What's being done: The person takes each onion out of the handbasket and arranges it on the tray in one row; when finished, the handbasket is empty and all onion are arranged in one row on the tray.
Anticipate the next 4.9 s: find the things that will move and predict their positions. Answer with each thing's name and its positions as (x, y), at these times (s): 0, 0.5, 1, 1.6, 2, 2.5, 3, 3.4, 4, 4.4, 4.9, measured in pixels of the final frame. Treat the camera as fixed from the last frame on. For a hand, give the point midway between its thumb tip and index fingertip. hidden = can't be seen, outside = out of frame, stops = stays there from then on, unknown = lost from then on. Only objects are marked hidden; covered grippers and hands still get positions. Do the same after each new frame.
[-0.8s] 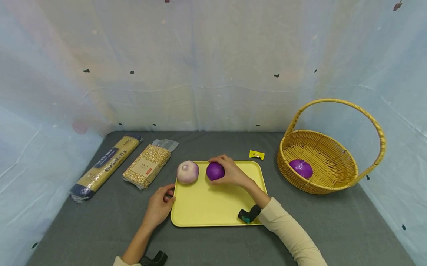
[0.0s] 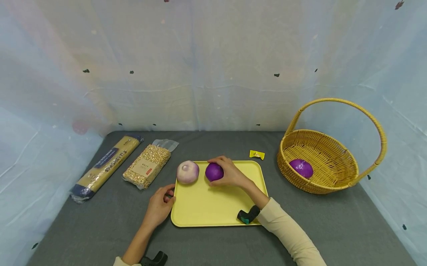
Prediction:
right hand: (206, 174) (206, 173) (209, 168) (219, 156) (231, 149) (244, 145) (256, 142) (266, 138) (278, 134) (284, 133) (291, 135)

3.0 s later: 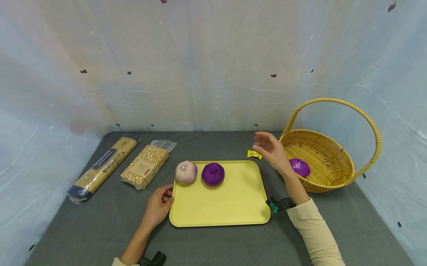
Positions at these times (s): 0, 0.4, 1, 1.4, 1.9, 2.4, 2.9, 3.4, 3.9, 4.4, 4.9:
right hand: (253, 142) (263, 138) (276, 134) (281, 133) (288, 135) (293, 136) (297, 140) (297, 145) (293, 152) (290, 158) (289, 162)

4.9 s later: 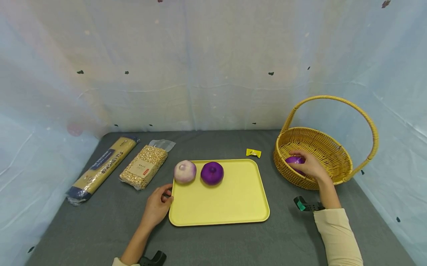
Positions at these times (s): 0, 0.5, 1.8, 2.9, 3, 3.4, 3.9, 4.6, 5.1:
glossy purple onion: (296, 164) (296, 163) (296, 147) (269, 147) (267, 148) (261, 150) (256, 154) (250, 156) (246, 160)
right hand: (288, 159) (288, 161) (289, 143) (261, 145) (259, 146) (253, 150) (248, 154) (242, 156) (238, 160)

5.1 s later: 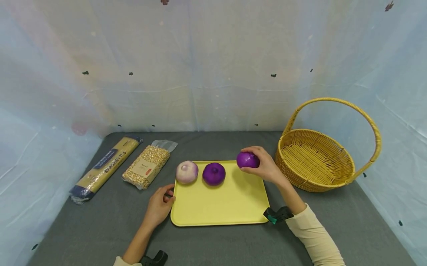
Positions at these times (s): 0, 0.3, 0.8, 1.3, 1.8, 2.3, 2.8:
glossy purple onion: (248, 161) (246, 164) (244, 167) (243, 170) stops
right hand: (240, 161) (238, 164) (236, 168) stops

